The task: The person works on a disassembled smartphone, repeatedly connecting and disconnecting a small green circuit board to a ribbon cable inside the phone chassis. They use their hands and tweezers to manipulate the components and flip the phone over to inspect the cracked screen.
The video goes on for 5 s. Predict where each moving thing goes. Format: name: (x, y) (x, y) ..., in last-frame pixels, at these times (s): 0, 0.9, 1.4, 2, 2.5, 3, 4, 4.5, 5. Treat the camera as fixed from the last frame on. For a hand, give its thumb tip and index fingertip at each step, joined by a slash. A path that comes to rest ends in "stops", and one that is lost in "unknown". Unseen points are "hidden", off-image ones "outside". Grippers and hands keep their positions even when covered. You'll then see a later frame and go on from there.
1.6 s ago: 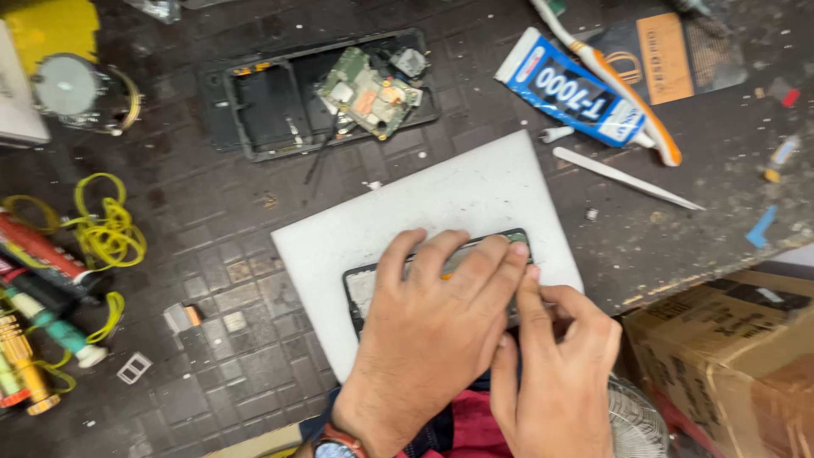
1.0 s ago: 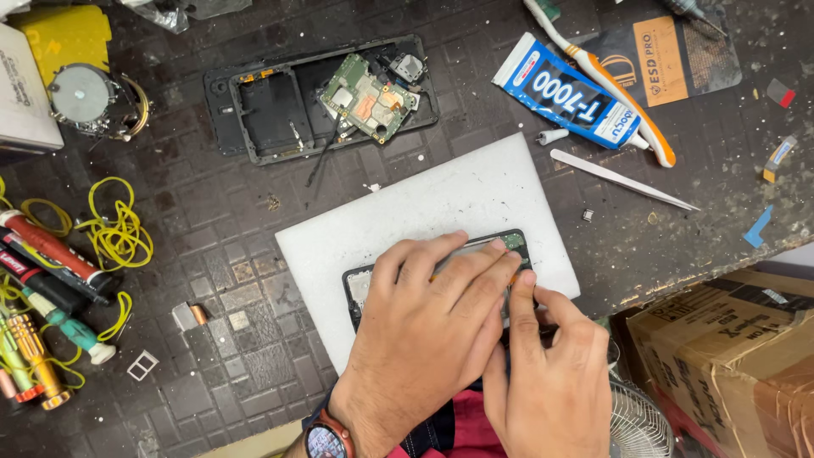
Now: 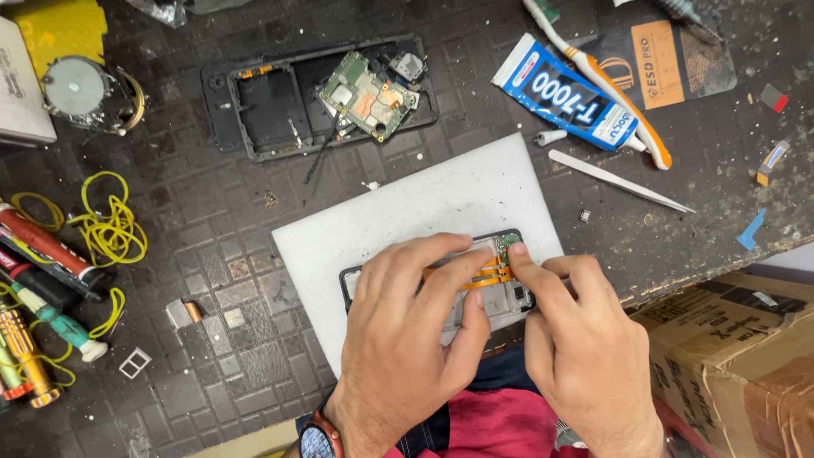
left hand: (473, 302)/(481, 251) (479, 281)/(497, 254) (498, 280)/(503, 255) (495, 275)/(504, 254) (498, 278)/(505, 261) (495, 275)/(501, 258) (487, 286)/(501, 256) (480, 263)/(490, 243) (486, 293)/(516, 265)
right hand: (538, 311)/(515, 251) (554, 297)/(528, 249) (551, 302)/(529, 271) (528, 332)/(522, 273) (536, 322)/(524, 269) (533, 330)/(517, 265) (538, 322)/(547, 270) (540, 326)/(525, 271) (539, 323)/(545, 271)

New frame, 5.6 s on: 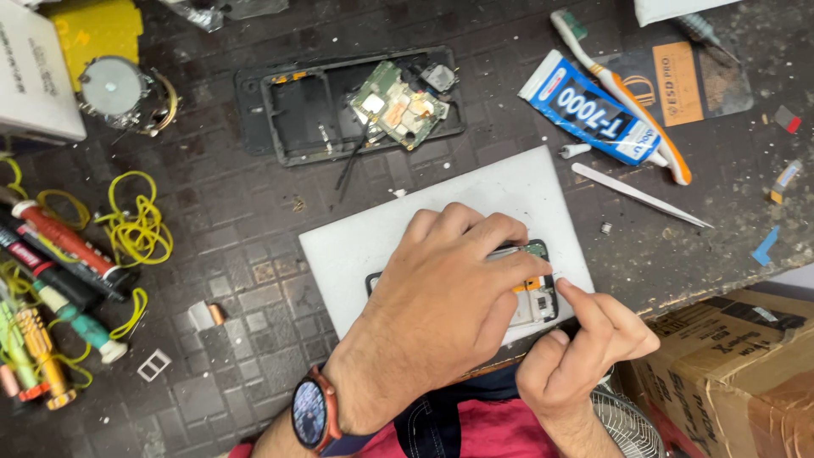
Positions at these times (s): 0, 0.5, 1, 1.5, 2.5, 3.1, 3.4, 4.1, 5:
left hand: (509, 295)/(540, 269) (517, 340)/(529, 253) (510, 322)/(528, 264) (509, 325)/(534, 274) (500, 343)/(533, 275) (511, 333)/(529, 273) (499, 357)/(525, 283) (497, 356)/(513, 285) (497, 364)/(516, 249)
right hand: (557, 331)/(568, 282) (555, 333)/(565, 284) (557, 326)/(569, 285) (568, 338)/(549, 292) (562, 325)/(551, 289) (575, 300)/(592, 264) (505, 141)/(504, 92) (448, 72)/(445, 53) (446, 79)/(458, 60)

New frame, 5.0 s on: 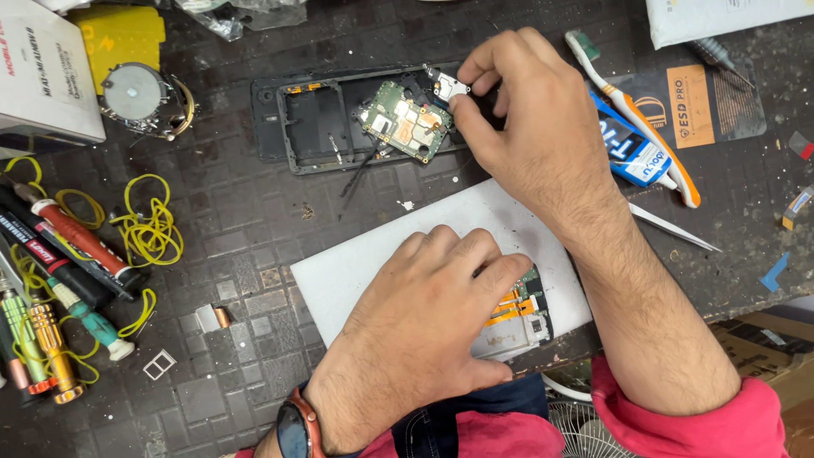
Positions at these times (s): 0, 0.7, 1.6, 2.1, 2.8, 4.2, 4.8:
small black and silver speaker module: (449, 87) (460, 82) (508, 56) (477, 91) hidden (479, 96) (479, 96)
left hand: (500, 380)/(523, 267) (511, 333)/(520, 271) (508, 323)/(495, 305) (510, 329)/(500, 300) (509, 332)/(498, 295) (501, 312)/(492, 296) (499, 307)/(484, 290)
right hand: (460, 97)/(473, 79) (481, 85)/(487, 59) (533, 49)/(527, 37) (478, 105)/(491, 86) (441, 131)/(446, 123) (538, 50)/(550, 79) (548, 315)/(559, 299)

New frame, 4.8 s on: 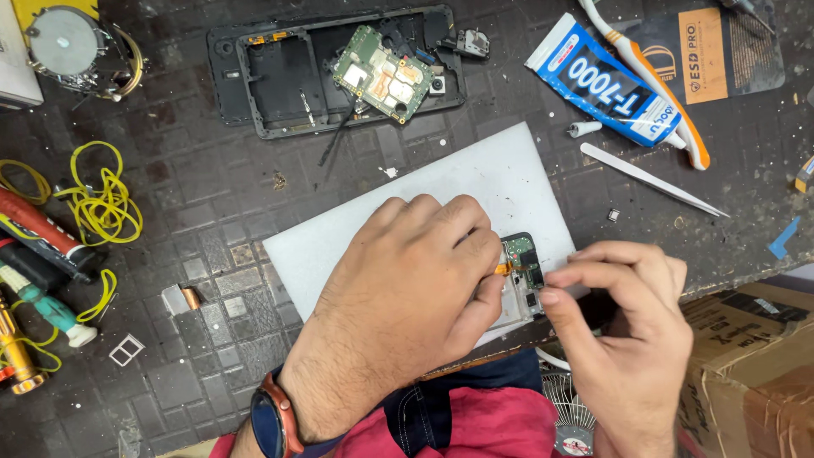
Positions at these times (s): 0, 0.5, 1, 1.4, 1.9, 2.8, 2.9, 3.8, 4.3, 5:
tiny flex cable connector: (541, 288) (524, 278) (520, 272) (522, 272) (521, 273) (514, 268) stops
right hand: (544, 292)/(556, 275) (526, 290)/(536, 273) (525, 290)/(544, 265) (528, 290)/(550, 265) (534, 283)/(538, 270) (533, 285)/(531, 268) (532, 283)/(532, 268) (534, 304)/(519, 270) (544, 305)/(529, 274) (545, 317)/(525, 270)

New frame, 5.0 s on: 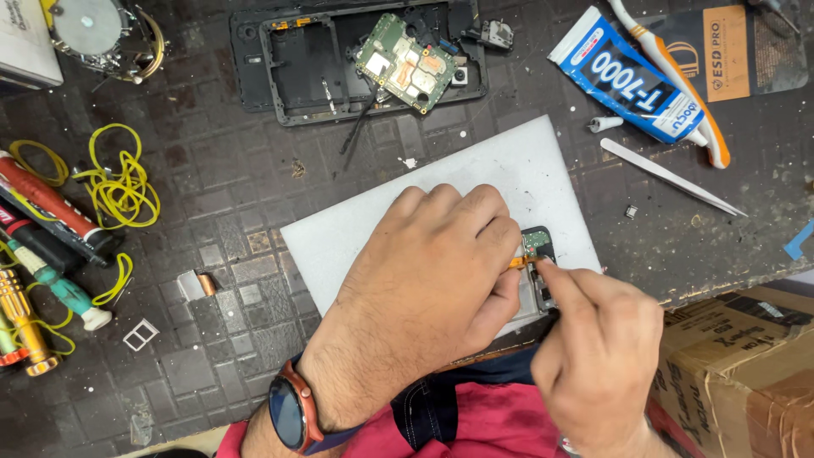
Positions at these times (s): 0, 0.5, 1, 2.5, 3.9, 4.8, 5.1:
tiny flex cable connector: (535, 260) (536, 260) (532, 260) (536, 277) (541, 274) (537, 269) (535, 268)
right hand: (567, 309)/(549, 261) (582, 307)/(552, 266) (589, 314)/(545, 263) (541, 291)/(558, 283) (546, 281)/(566, 287) (535, 284)/(555, 285) (534, 285)/(554, 286)

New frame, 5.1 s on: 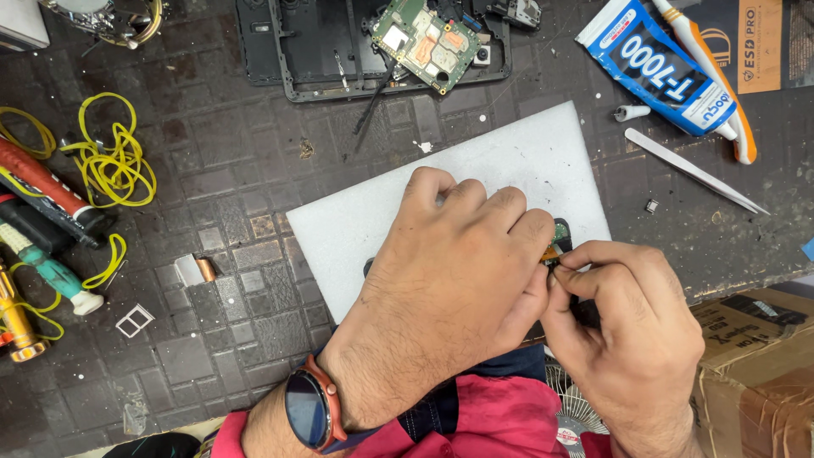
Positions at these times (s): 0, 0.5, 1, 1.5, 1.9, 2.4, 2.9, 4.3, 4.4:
tiny flex cable connector: (553, 263) (549, 263) (550, 259) (548, 270) (546, 278) (576, 287) (577, 276) (549, 266) (550, 265)
right hand: (551, 281)/(574, 284) (544, 284)/(564, 283) (567, 304)/(559, 282) (555, 306)/(583, 289) (542, 299)/(559, 284) (573, 295)/(593, 286) (568, 287)/(597, 269) (554, 285)/(567, 261) (552, 293)/(561, 267)

